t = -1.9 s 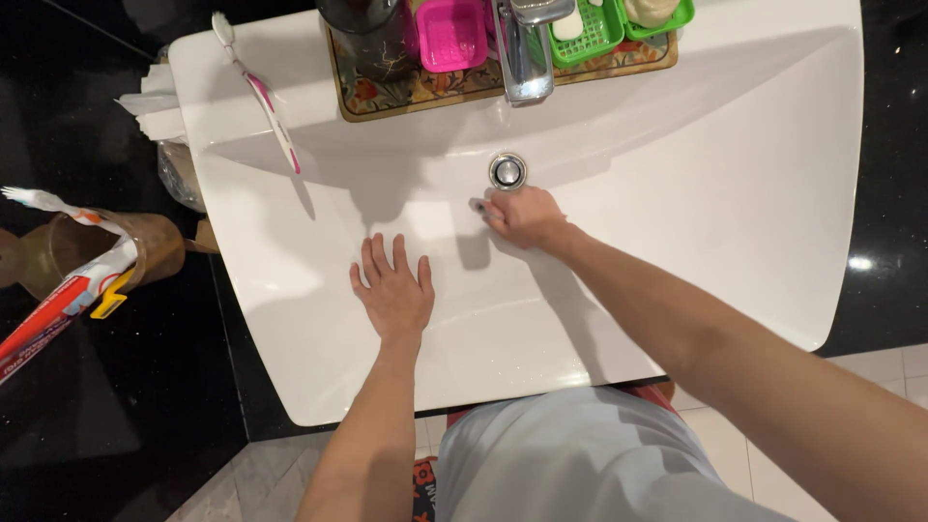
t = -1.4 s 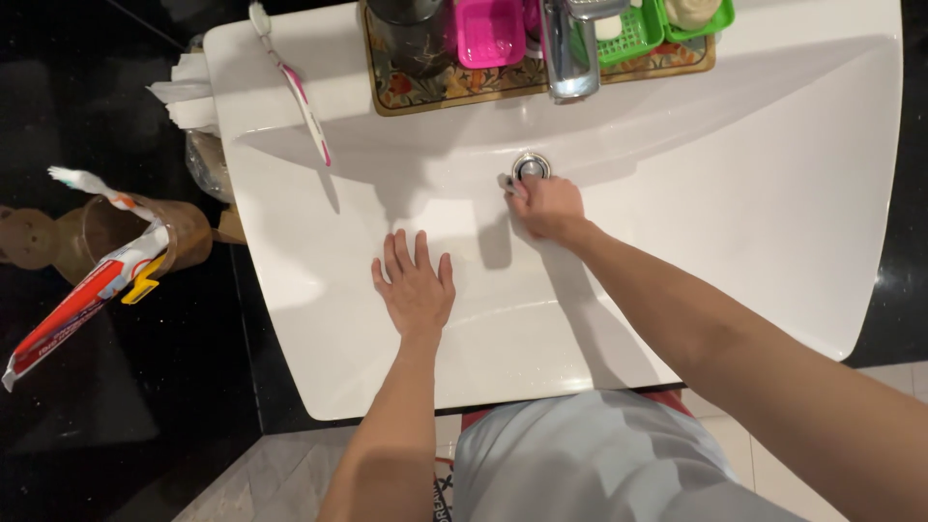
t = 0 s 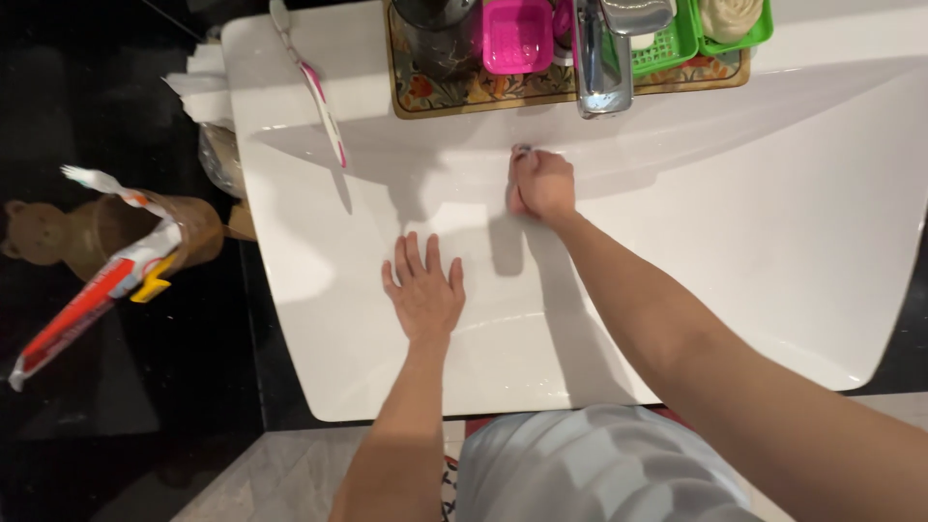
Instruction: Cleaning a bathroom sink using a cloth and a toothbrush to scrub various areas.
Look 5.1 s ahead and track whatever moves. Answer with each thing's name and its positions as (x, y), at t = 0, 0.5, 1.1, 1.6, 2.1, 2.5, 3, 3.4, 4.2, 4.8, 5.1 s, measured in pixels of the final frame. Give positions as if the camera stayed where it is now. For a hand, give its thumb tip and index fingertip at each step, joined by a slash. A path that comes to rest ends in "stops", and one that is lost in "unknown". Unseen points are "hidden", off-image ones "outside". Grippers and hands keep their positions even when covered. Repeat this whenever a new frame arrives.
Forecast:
pink cleaning cloth: (518, 183) (506, 196) (520, 182) (545, 159) (551, 174) (571, 182) (562, 194) (568, 196) (557, 200) (572, 199) (575, 208)
right hand: (526, 152)/(517, 179) (505, 176)/(511, 184) (522, 162)/(512, 179) (532, 155)/(557, 183) (537, 177)/(561, 195) (568, 177)/(573, 193) (559, 183)/(568, 200) (560, 188)/(572, 202) (556, 199)/(568, 207) (568, 187)/(573, 201) (568, 177)/(568, 188)

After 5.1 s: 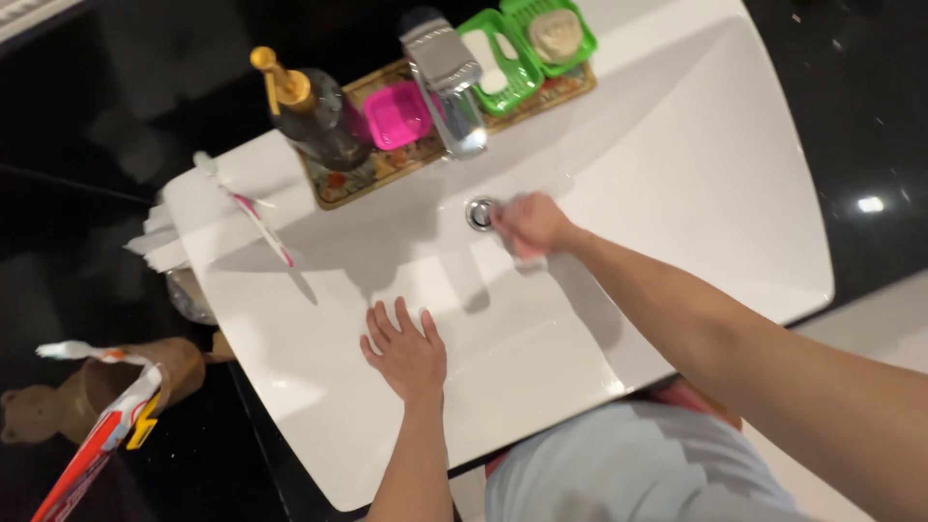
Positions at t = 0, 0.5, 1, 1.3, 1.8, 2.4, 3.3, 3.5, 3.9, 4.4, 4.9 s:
pink cleaning cloth: (521, 241) (602, 225) (664, 289) (662, 240) (621, 180) (613, 188) (611, 229) (614, 208) (611, 227) (599, 234) (599, 237)
left hand: (429, 317)/(402, 302) (438, 312)/(410, 295) (436, 320)/(408, 303) (437, 321)/(412, 306) (446, 323)/(419, 310) (449, 330)/(426, 316) (450, 326)/(426, 312) stops
right hand: (504, 217)/(509, 226) (587, 187)/(581, 212) (661, 254)/(651, 258) (646, 218)/(655, 226) (612, 165)/(631, 184) (594, 157)/(604, 176) (582, 213)/(600, 226) (588, 183)/(601, 200) (576, 206)/(606, 231) (572, 216)/(583, 223) (577, 227)/(589, 230)

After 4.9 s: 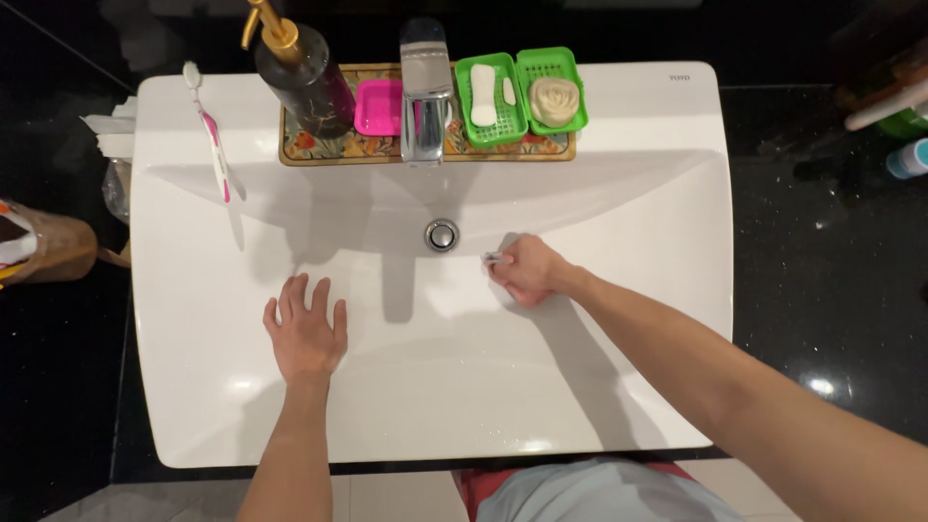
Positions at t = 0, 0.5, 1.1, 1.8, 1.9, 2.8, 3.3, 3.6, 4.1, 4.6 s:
pink cleaning cloth: (516, 287) (526, 283) (531, 289) (507, 313) (510, 296) (506, 312) (524, 278) (525, 280) (514, 296) (496, 307)
right hand: (499, 270)/(510, 277) (502, 259)/(528, 284) (516, 258)/(529, 288) (482, 285)/(495, 301) (500, 262)/(507, 283) (486, 286)/(496, 302) (513, 244)/(520, 274) (517, 247)/(522, 273) (501, 256)/(503, 283) (479, 280)/(494, 305)

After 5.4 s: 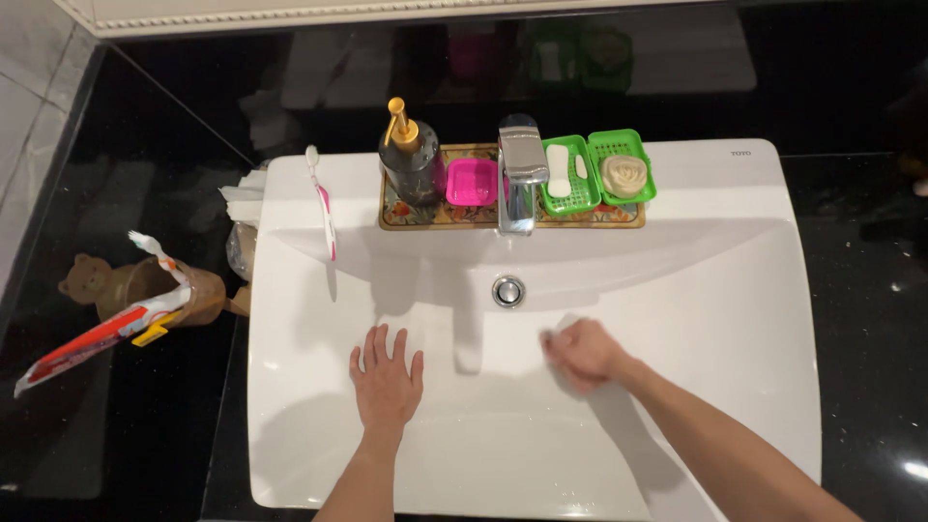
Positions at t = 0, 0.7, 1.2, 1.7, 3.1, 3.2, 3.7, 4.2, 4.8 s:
pink cleaning cloth: (570, 370) (579, 364) (581, 379) (555, 376) (431, 420) (423, 427) (354, 460) (348, 384) (329, 321)
left hand: (416, 355)/(399, 332) (416, 354)/(402, 330) (417, 357)/(400, 333) (406, 358)/(391, 333) (422, 426)/(406, 399) (406, 432)/(396, 404) (311, 456)/(331, 447) (281, 427)/(271, 405) (293, 394)/(270, 374)
right hand: (561, 331)/(566, 358) (559, 333)/(579, 350) (560, 348)/(570, 372) (573, 334)/(550, 376) (433, 419)/(434, 385) (424, 439)/(423, 389) (385, 441)/(379, 440) (355, 388)/(335, 388) (327, 321)/(320, 322)

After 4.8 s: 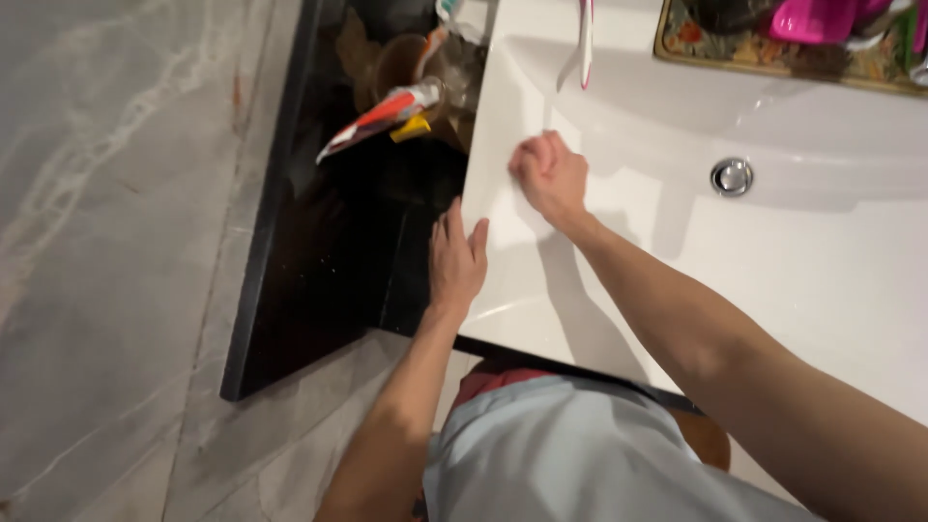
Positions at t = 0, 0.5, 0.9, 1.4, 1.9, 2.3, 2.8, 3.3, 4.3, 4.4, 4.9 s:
pink cleaning cloth: (532, 157) (524, 176) (500, 199) (513, 183) (528, 163) (499, 199) (521, 168) (501, 210) (514, 192) (507, 207) (518, 197)
right hand: (531, 155)/(519, 156) (516, 174)/(508, 177) (493, 199)/(488, 200) (507, 185)/(498, 194) (527, 157)/(516, 174) (494, 190)/(489, 207) (518, 158)/(510, 186) (494, 210)/(494, 215) (512, 189)/(504, 204) (498, 205)/(494, 216) (513, 195)/(505, 209)

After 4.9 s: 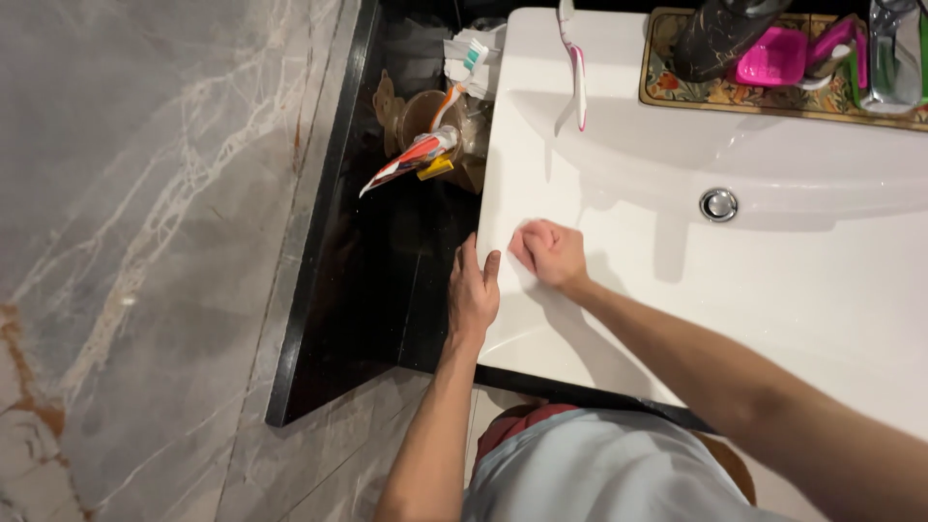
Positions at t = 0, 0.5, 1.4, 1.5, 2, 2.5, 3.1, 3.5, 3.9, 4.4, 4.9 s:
pink cleaning cloth: (532, 239) (520, 285) (516, 331) (518, 313) (522, 315) (517, 336) (512, 335) (525, 309) (518, 345) (586, 316) (528, 329)
left hand: (496, 252)/(477, 231) (494, 250)/(472, 230) (497, 263)/(473, 239) (494, 270)/(470, 245) (489, 285)/(467, 264) (487, 289)/(472, 267) (486, 290)/(472, 267) (487, 292)/(473, 270) (483, 287)/(475, 267) (487, 289)/(479, 266) (487, 285)/(481, 264)
right hand: (527, 237)/(520, 251) (513, 294)/(508, 291) (511, 342)/(507, 341) (517, 318)/(508, 321) (521, 322)/(517, 325) (514, 349)/(517, 340) (514, 344)/(517, 341) (515, 319)/(513, 315) (510, 344)/(514, 362) (564, 289)/(581, 308) (528, 324)/(514, 333)

